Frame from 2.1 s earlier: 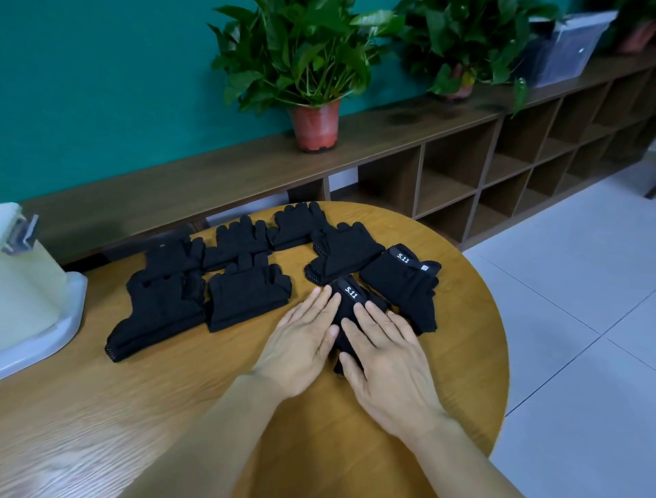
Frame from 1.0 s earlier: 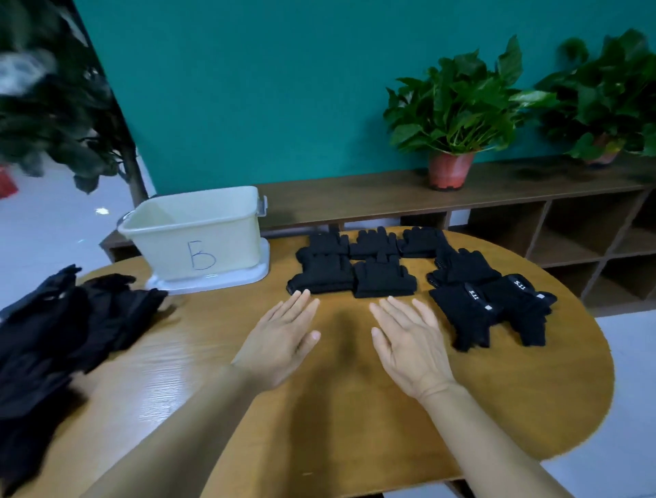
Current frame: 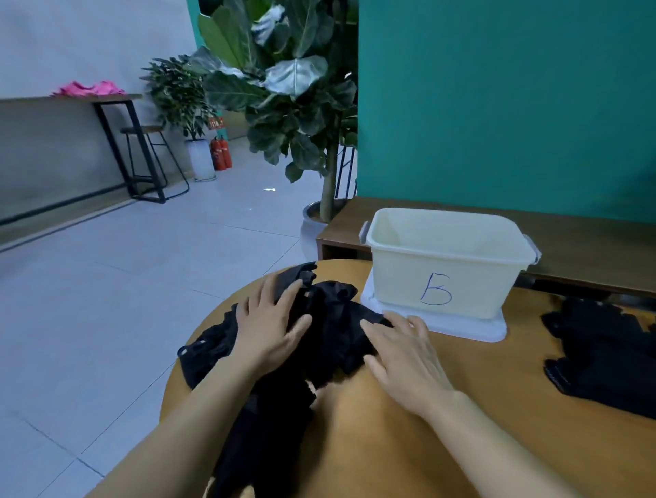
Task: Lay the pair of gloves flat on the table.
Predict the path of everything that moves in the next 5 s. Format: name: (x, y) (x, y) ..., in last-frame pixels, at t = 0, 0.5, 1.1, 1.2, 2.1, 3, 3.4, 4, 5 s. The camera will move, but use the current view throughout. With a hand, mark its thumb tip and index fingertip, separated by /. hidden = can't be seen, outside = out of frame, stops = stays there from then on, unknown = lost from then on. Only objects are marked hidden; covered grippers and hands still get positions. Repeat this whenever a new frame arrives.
black fingerless glove: hidden hidden hidden hidden (397, 299) (615, 401) (639, 457) outside outside
pile of black gloves: (287, 344) (317, 350) (377, 383) (343, 388) stops
left hand: (310, 313)/(299, 279) (359, 323)/(350, 308) (383, 308)/(379, 296) (354, 295)/(354, 283) (391, 274)/(404, 260) outside outside outside outside
right hand: (368, 357)/(365, 326) (384, 357)/(384, 346) (484, 353)/(467, 357) (456, 323)/(448, 325) (433, 278)/(438, 254) (649, 365)/outside outside outside outside

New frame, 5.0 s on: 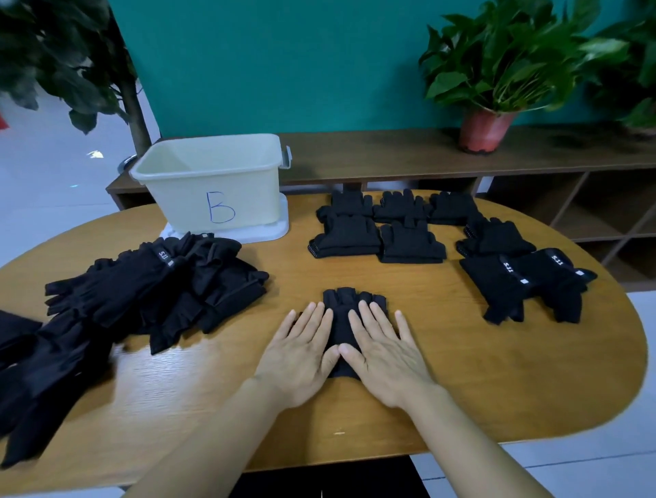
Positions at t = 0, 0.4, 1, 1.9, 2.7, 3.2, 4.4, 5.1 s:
black fingerless glove: hidden hidden hidden (214, 263) (188, 218) (278, 260) (360, 268) (431, 322)
left hand: (338, 349)/(330, 304) (308, 346)/(298, 299) (181, 343)/(182, 315) (170, 269)/(177, 252) (168, 227)/(181, 203) (252, 243)/(223, 274) (356, 243)/(363, 241) (421, 354)/(431, 341)
right hand: (344, 341)/(352, 304) (341, 334)/(350, 295) (228, 361)/(222, 335) (217, 239)/(235, 259) (192, 201)/(185, 192) (296, 246)/(288, 236) (383, 247)/(376, 222) (479, 373)/(473, 357)

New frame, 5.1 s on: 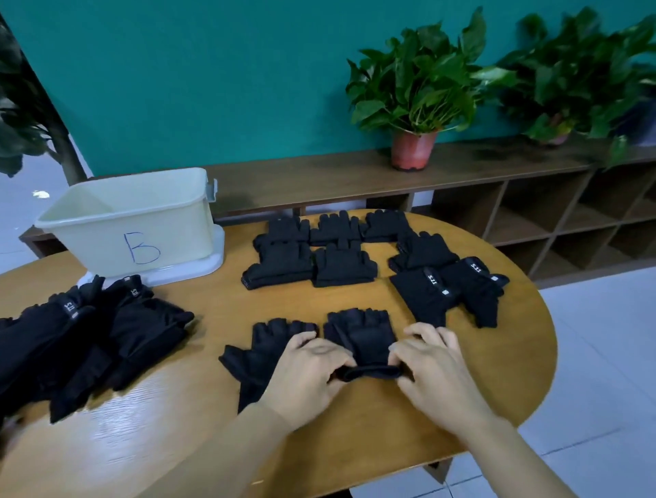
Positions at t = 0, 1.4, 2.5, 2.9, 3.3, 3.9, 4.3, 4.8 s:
black fingerless glove: (264, 359) (242, 368) stops
black fingerless glove: (361, 344) (339, 354) stops
black fingerless glove: (41, 331) (41, 331) (75, 328) (45, 316) (134, 327) (211, 296) (284, 306) (341, 272)
left hand: (347, 380)/(356, 365) (205, 362)/(211, 330) (13, 323)/(26, 294) outside (73, 315)/(92, 294) (188, 292)/(188, 274) (254, 306)/(261, 291) (316, 274)/(319, 266)
right hand: (406, 391)/(396, 376) (240, 351)/(235, 344) (79, 306)/(83, 307) (17, 283)/outside (107, 299)/(117, 294) (179, 271)/(179, 278) (282, 290)/(275, 280) (339, 256)/(337, 247)

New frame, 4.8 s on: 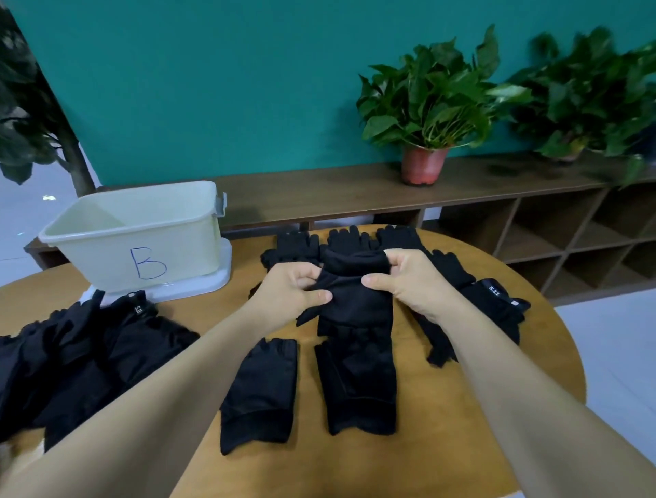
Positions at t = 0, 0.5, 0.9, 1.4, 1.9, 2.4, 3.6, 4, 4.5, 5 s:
black fingerless glove: (359, 382) (359, 382) (359, 382) (359, 382) (359, 382) (356, 405) (358, 403) (354, 394) (362, 370) (360, 369)
black fingerless glove: (355, 293) (364, 288) (366, 299) (358, 362) (352, 366) (354, 369) (357, 373) (356, 378) (362, 361) (359, 361)
left hand: (330, 296)/(333, 288) (343, 290)/(344, 280) (346, 310)/(341, 299) (308, 395)/(335, 372) (296, 391)/(325, 369) (304, 340)/(328, 308) (329, 422)/(338, 397) (347, 432)/(341, 377) (339, 340)/(318, 311) (351, 386)/(347, 344)
right hand: (356, 279)/(352, 268) (367, 272)/(367, 266) (374, 290)/(373, 279) (389, 402)/(379, 382) (388, 390)/(372, 387) (392, 364)/(374, 341) (377, 442)/(362, 363) (374, 400)/(373, 394) (385, 354)/(393, 358) (386, 370)/(369, 350)

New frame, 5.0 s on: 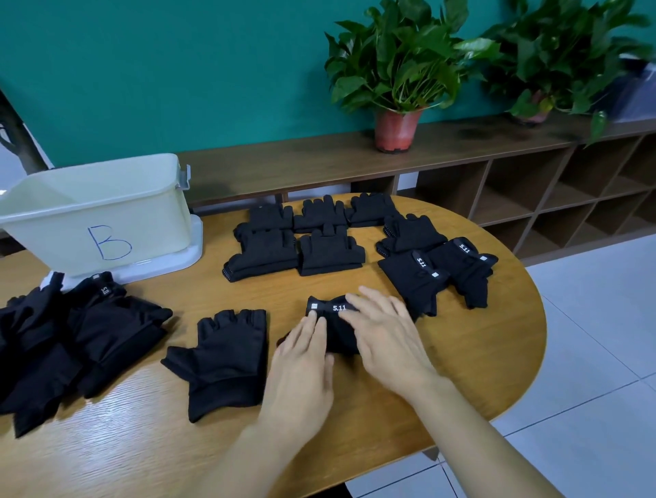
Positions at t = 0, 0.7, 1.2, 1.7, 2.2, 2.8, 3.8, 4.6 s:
black fingerless glove: (336, 331) (362, 303) (367, 295) (363, 286) stops
black fingerless glove: (335, 323) (362, 299) (368, 291) (365, 282) stops
black fingerless glove: (118, 337) (118, 337) (118, 337) (118, 337) (118, 337) (106, 335) (149, 329) (170, 285)
left hand: (327, 346)/(321, 307) (357, 300)/(357, 268) (361, 288)/(364, 258) (233, 316)/(236, 277) (41, 401)/(50, 359) (47, 389)/(36, 338) (108, 316)/(82, 329) (130, 281)/(143, 257)
right hand: (362, 329)/(344, 312) (370, 317)/(374, 300) (377, 311)/(380, 295) (340, 325)/(334, 305) (163, 335)/(155, 329) (133, 340)/(121, 342) (131, 287)/(152, 290) (193, 260)/(192, 233)

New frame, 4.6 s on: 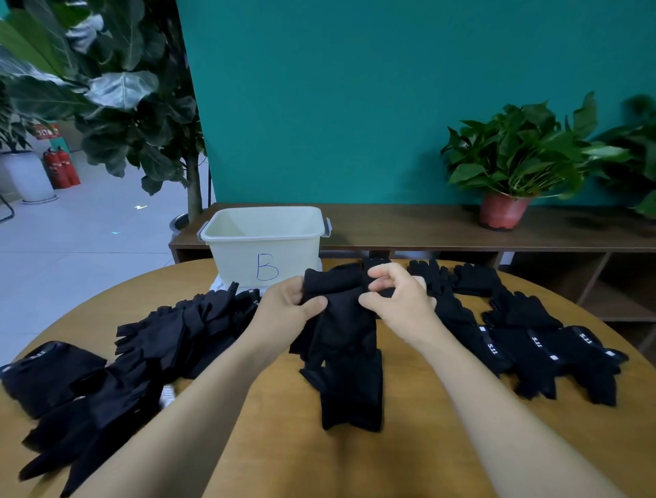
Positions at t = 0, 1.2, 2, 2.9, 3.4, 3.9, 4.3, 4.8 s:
black fingerless glove: (350, 390) (350, 390) (350, 390) (350, 390) (361, 396) (358, 394) (361, 395) (364, 392)
black fingerless glove: (336, 311) (352, 308) (350, 374) (358, 376) stops
left hand: (321, 301)/(332, 286) (334, 306)/(342, 293) (318, 387)/(332, 390) (326, 417)/(346, 378) (330, 387)/(348, 351) (348, 414)/(347, 365) (349, 414)/(351, 362) (324, 383)/(329, 335)
right hand: (362, 295)/(364, 275) (371, 292)/(377, 303) (384, 404)/(375, 396) (400, 408)/(389, 397) (366, 359)/(358, 339) (382, 411)/(371, 395) (394, 400)/(376, 385) (400, 366)/(380, 343)

